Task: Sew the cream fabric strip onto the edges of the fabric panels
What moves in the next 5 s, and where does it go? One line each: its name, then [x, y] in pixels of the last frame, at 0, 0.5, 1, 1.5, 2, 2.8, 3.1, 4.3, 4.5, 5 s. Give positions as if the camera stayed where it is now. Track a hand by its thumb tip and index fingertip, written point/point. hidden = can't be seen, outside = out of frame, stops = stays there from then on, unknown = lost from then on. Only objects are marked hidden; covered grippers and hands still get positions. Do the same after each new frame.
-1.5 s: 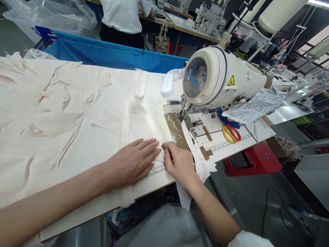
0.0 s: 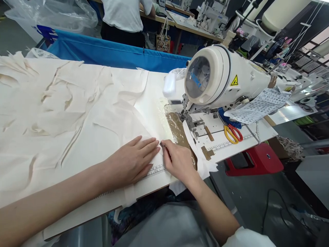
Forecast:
small metal blade: [161, 144] [168, 153] [166, 150] [168, 151] [165, 141] [162, 143] [169, 141] [177, 139] [147, 125] [139, 119]
cream fabric panel with edging strip: [131, 127] [131, 127] [131, 128] [126, 124] [129, 123] [128, 126] [126, 124] [124, 122] [122, 119] [120, 118]
left hand: [153, 162]/[160, 150] [153, 164]/[160, 151] [152, 166]/[163, 154] [152, 156]/[159, 146] [152, 159]/[158, 146] [152, 159]/[157, 146] [148, 152]/[152, 139] [136, 137]/[135, 129] stops
right hand: [165, 148]/[160, 145] [174, 156]/[168, 155] [170, 153]/[164, 149] [173, 156]/[168, 154] [168, 145]/[164, 142] [165, 145]/[162, 144] [173, 144]/[168, 140] [179, 139]/[178, 143] [153, 125]/[154, 131] [141, 121]/[139, 120]

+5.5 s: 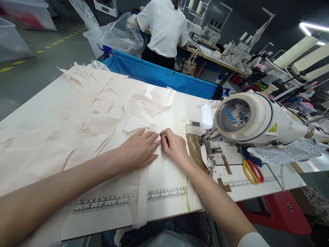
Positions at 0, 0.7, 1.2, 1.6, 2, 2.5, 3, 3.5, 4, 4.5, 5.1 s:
small metal blade: [161, 135] [163, 135] [165, 138] [164, 138] [165, 140] [170, 146] [169, 145] [172, 149] [175, 149] [174, 152] [175, 145]
cream fabric panel with edging strip: [148, 130] [148, 131] [148, 132] [148, 131] [148, 132] [152, 131] [153, 134] stops
left hand: [157, 153]/[159, 143] [157, 154]/[159, 142] [157, 155]/[159, 142] [157, 155]/[160, 143] [156, 156]/[161, 145] [158, 154]/[161, 145] [160, 161]/[166, 150] [160, 160]/[164, 150] [164, 164]/[171, 156] [165, 165]/[171, 156] [164, 162]/[171, 153]
right hand: [163, 136]/[160, 136] [166, 137]/[162, 135] [167, 138]/[164, 140] [168, 141]/[164, 141] [167, 141]/[164, 142] [174, 150]/[172, 153] [173, 147]/[169, 148] [176, 152]/[174, 155] [179, 151]/[174, 151] [179, 154]/[176, 157] [177, 148]/[174, 147]

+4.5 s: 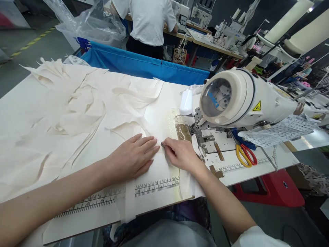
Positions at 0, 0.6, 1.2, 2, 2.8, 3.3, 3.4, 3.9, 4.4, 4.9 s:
small metal blade: [162, 145] [163, 138] [160, 140] [163, 142] [165, 140] [163, 143] [163, 143] [167, 146] [163, 144] [167, 145]
right hand: [168, 146]/[165, 149] [165, 140]/[162, 139] [163, 142]/[160, 142] [166, 144]/[162, 144] [169, 142]/[165, 142] [167, 145]/[162, 144] [166, 145]/[162, 143] [171, 147]/[166, 148] [167, 148]/[164, 149] [171, 147]/[166, 146]

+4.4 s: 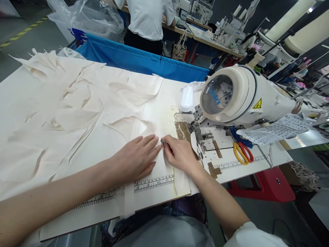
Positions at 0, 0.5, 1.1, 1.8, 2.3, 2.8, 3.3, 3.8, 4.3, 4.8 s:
small metal blade: [162, 141] [166, 142] [167, 146] [176, 138] [164, 137] [161, 138] [164, 142] [163, 141] [167, 145] [165, 143]
right hand: [167, 145]/[163, 146] [171, 144]/[165, 143] [171, 148]/[167, 150] [178, 139]/[173, 136] [166, 140]/[162, 137] [164, 141]/[160, 141] [169, 144]/[164, 145] [167, 143]/[162, 142] [172, 146]/[167, 145] [170, 145]/[165, 144]

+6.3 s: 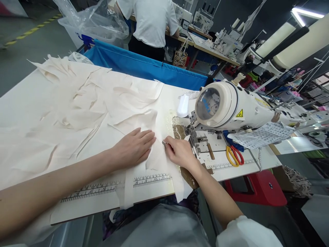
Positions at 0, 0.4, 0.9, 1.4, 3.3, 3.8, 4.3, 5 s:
small metal blade: [164, 143] [161, 137] [159, 137] [164, 144] hidden hidden hidden hidden
cream fabric panel with edging strip: [145, 128] [144, 129] [144, 129] [144, 130] hidden hidden hidden [158, 157]
left hand: [151, 147]/[155, 140] [152, 153]/[157, 144] stops
right hand: [167, 144]/[164, 145] [164, 140]/[160, 139] [161, 139]/[158, 139] [169, 146]/[166, 148] unknown

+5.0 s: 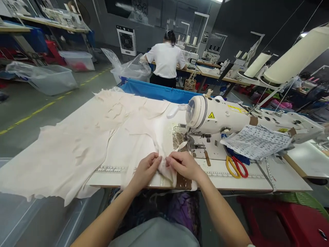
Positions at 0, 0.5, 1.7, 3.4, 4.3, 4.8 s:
cream fabric panel with edging strip: [152, 148] [150, 150] [151, 150] [150, 156] [140, 169] [128, 168]
left hand: [165, 156]/[162, 162] [164, 158]/[162, 167] [166, 160]/[164, 168] [142, 181]/[146, 180] [134, 189]/[143, 194] [103, 194]/[107, 197]
right hand: [168, 160]/[169, 168] [165, 160]/[165, 162] [171, 160]/[171, 165] [324, 244]/outside [160, 189]/[160, 196] [288, 176]/[278, 181]

